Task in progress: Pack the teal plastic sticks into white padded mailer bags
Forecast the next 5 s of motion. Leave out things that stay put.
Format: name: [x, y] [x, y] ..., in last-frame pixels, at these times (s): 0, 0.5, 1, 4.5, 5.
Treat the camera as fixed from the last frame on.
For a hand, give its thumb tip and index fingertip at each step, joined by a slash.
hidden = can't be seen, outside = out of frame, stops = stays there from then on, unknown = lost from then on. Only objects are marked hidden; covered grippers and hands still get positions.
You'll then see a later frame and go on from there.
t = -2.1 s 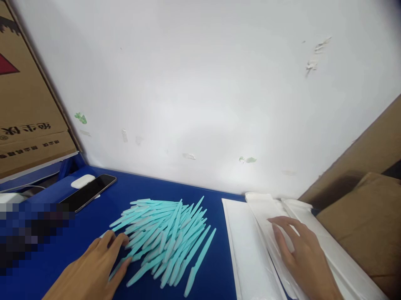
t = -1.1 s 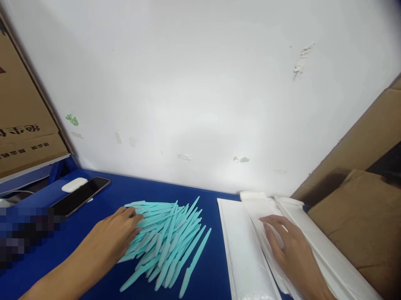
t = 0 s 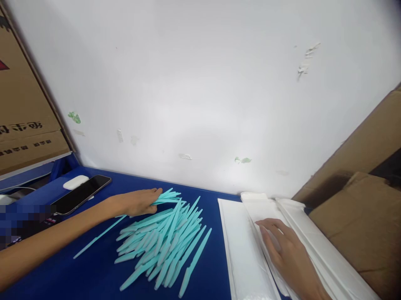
bunch of teal plastic sticks: [154, 202] [149, 182] [135, 173] outside [177, 254]
left hand: [155, 208]/[162, 193] [160, 183]/[162, 183] [149, 168]/[148, 169] outside [202, 247]/[202, 254]
right hand: [263, 231]/[257, 224] [263, 232]/[256, 224] [268, 230]/[261, 221] [226, 248]/[199, 241] [193, 228]/[193, 243]

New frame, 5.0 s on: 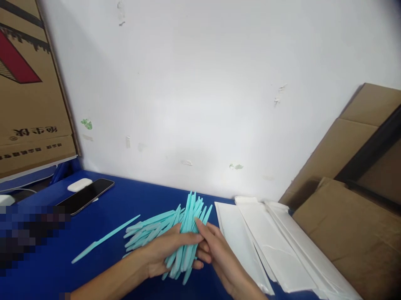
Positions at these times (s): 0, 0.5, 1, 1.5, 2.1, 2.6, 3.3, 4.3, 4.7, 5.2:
bunch of teal plastic sticks: [188, 236] [187, 240] [189, 244] [203, 236] [205, 240] [203, 244] [201, 248] [201, 249] [200, 248] [207, 236]
bunch of teal plastic sticks: hidden hidden hidden [179, 242] [183, 246] [180, 252] stops
left hand: [206, 233]/[205, 243] [201, 236]/[202, 242] [196, 237]/[193, 236] [198, 232]/[191, 222] [202, 241]/[196, 225] [199, 250]/[199, 238] [196, 253]/[202, 240] [195, 254]/[205, 253] [195, 254]/[205, 250] [194, 249]/[196, 232]
right hand: [198, 218]/[197, 234] [201, 222]/[196, 241] [198, 222]/[190, 231] [203, 220]/[195, 222] [204, 220]/[196, 219] [201, 223]/[193, 224] [198, 225]/[189, 239] [198, 227]/[191, 244] [196, 229]/[190, 245] [206, 220]/[197, 226]

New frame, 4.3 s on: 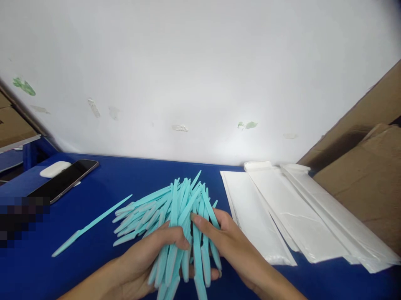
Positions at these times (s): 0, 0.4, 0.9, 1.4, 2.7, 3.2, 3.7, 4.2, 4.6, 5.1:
bunch of teal plastic sticks: [204, 235] [202, 234] [211, 218] [240, 204] [220, 225] [222, 222] [225, 218] [241, 205] [241, 208] [231, 216]
bunch of teal plastic sticks: [172, 238] [173, 238] [174, 235] [173, 233] [179, 237] [179, 229] [176, 219] [172, 211] [151, 197] [146, 205]
left hand: [195, 243]/[209, 238] [195, 243]/[209, 231] [194, 235]/[198, 208] [195, 215]/[201, 223] [203, 220]/[200, 238] [205, 220]/[203, 226] [200, 210]/[200, 215] [199, 214]/[195, 230] [165, 189]/[157, 180] [158, 192]/[148, 197]
right hand: [196, 210]/[191, 228] [193, 213]/[189, 230] [208, 200]/[198, 204] [232, 184]/[235, 191] [199, 204]/[207, 223] [202, 203]/[208, 223] [208, 198]/[201, 208] [231, 185]/[224, 192] [232, 186]/[232, 201] [224, 188]/[221, 202]

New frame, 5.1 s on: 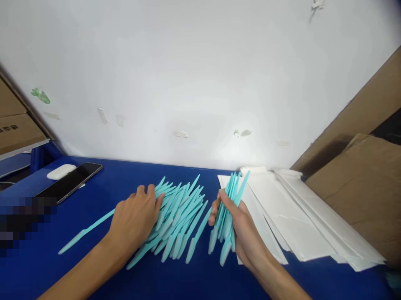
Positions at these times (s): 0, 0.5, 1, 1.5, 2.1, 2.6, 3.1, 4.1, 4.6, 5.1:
bunch of teal plastic sticks: [227, 215] [223, 218] [218, 221] [217, 219] [215, 220] [214, 220] [214, 222] [240, 228] [233, 228] [227, 229]
left hand: [160, 194]/[150, 198] [166, 192]/[152, 191] [212, 251]/[195, 272] [209, 242]/[205, 264] [212, 246]/[204, 254] [215, 254]/[200, 263] [218, 254]/[207, 261] [195, 251]/[199, 206] [227, 237]/[255, 217] [232, 229]/[248, 229]
right hand: [220, 189]/[217, 202] [221, 189]/[212, 196] [216, 194]/[207, 193] [215, 194]/[207, 182] [215, 194]/[206, 182] [213, 197]/[204, 185] [214, 197]/[204, 185] [209, 217]/[223, 242] [199, 232]/[202, 251] [201, 229]/[205, 236]

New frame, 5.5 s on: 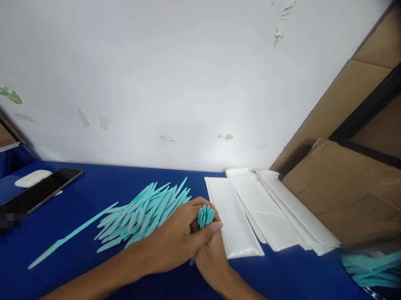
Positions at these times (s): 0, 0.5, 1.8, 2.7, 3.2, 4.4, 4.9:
bunch of teal plastic sticks: [204, 222] [194, 218] [145, 180] [133, 166] [139, 167] [206, 169] hidden
white padded mailer bag: [293, 211] [293, 211] [296, 205] [195, 206] [192, 208] [223, 201] [206, 221]
left hand: [220, 221]/[223, 229] [209, 200]/[212, 229] [151, 145]/[140, 164] [130, 128]/[127, 151] [136, 134]/[146, 159] [218, 205]/[208, 163] [208, 201]/[217, 202]
right hand: [189, 223]/[188, 223] [179, 222]/[183, 206] [243, 194]/[254, 186] [207, 225]/[204, 198] [201, 224]/[200, 199] [224, 212]/[235, 188] [239, 187]/[234, 169]

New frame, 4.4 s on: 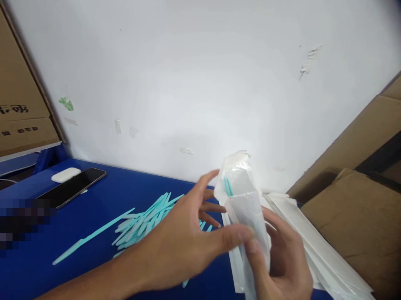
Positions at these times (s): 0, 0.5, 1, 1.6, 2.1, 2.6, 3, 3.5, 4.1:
single teal plastic stick: [95, 234] [95, 234] [95, 234] [95, 234] [95, 234] [95, 234] [100, 229] [111, 225] [127, 219]
white padded mailer bag: [246, 225] [231, 245] [227, 252] [228, 260] [272, 254] [256, 243] stops
left hand: [254, 232]/[235, 184] [240, 224]/[246, 226] [213, 208]/[228, 208] [228, 224]/[226, 214] [258, 246]/[272, 277] [199, 234]/[191, 254] [95, 226]/[98, 217] unknown
right hand: [248, 237]/[260, 213] [265, 213]/[257, 192] [271, 224]/[255, 221] [248, 244]/[238, 235] [254, 192]/[253, 201] [223, 192]/[227, 191] [233, 187]/[228, 187] [242, 212]/[236, 211] [239, 224]/[230, 224]

